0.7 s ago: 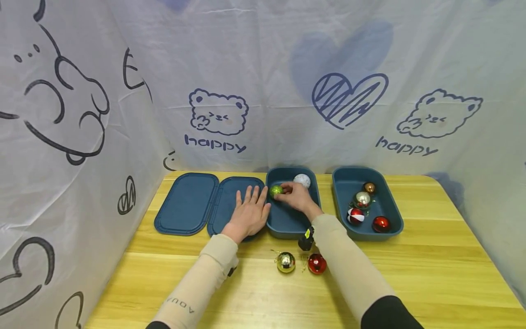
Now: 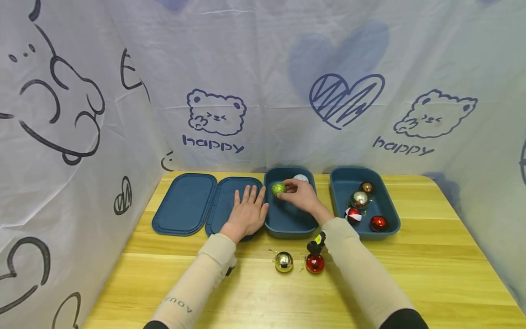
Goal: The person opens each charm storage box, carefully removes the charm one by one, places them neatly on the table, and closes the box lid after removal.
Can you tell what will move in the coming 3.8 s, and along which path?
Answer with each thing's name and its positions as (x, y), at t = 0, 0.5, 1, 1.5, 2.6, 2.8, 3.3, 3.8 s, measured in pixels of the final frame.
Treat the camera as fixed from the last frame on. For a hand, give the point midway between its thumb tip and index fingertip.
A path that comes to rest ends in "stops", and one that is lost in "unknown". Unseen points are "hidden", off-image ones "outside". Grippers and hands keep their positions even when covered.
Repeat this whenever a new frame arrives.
green glitter ball ornament: (279, 189) (285, 190) (295, 193) (305, 202) (323, 235) (325, 241) (333, 250) (335, 256)
right hand: (277, 188) (284, 188) (293, 192) (303, 200) (320, 232) (323, 237) (330, 245) (332, 251)

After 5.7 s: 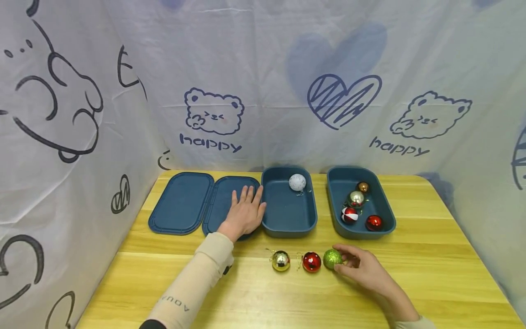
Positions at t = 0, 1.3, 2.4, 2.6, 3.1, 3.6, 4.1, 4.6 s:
right hand: (328, 251) (320, 210) (297, 181) (295, 179) (291, 179) (289, 178) (289, 175) (286, 178)

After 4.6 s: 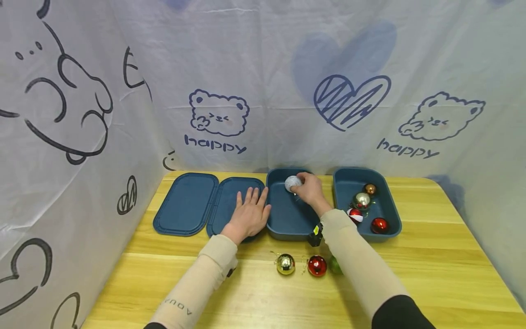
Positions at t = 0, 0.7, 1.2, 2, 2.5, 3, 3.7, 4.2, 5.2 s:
white ball ornament: (293, 184) (291, 185) (291, 185) (290, 182) (295, 186) (302, 190) (328, 198) (343, 210) (357, 233)
right hand: (291, 180) (290, 180) (290, 183) (289, 181) (294, 184) (300, 188) (325, 196) (339, 208) (353, 229)

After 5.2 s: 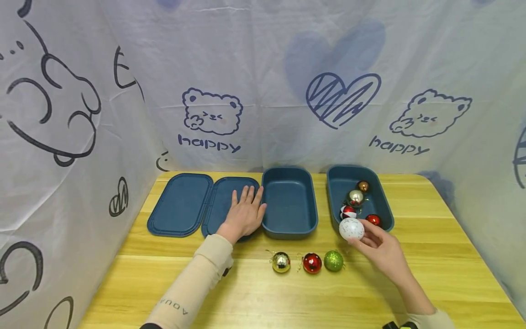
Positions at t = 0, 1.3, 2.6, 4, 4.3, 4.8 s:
white ball ornament: (351, 229) (360, 251) (358, 254) (377, 266) stops
right hand: (347, 226) (354, 246) (353, 248) (357, 208) (351, 205) (347, 206)

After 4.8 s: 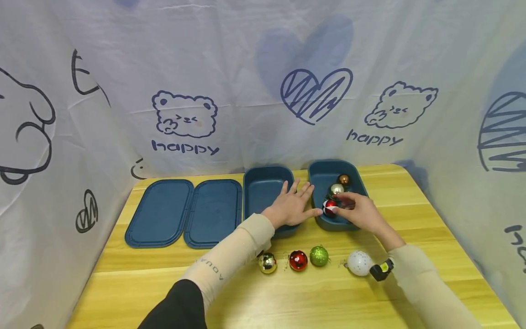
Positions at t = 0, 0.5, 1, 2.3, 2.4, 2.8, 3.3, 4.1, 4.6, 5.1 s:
red and white ball ornament: (330, 207) (329, 208) (329, 207) (328, 208) (328, 208) (332, 208) (335, 210) (338, 223) (324, 241) (296, 264)
right hand: (329, 201) (326, 200) (325, 201) (323, 204) (323, 204) (327, 204) (330, 207) (332, 220) (318, 238) (291, 260)

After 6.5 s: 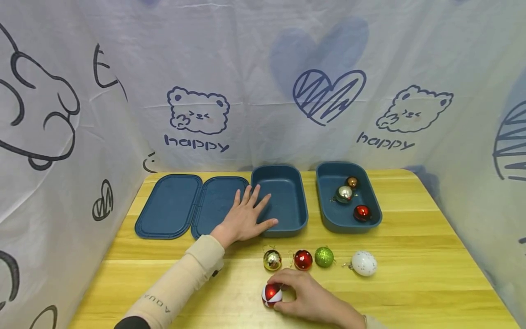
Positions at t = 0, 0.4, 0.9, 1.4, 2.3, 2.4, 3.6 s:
right hand: (268, 289) (268, 289) (268, 286) (288, 258) (339, 199) (341, 196) (340, 189)

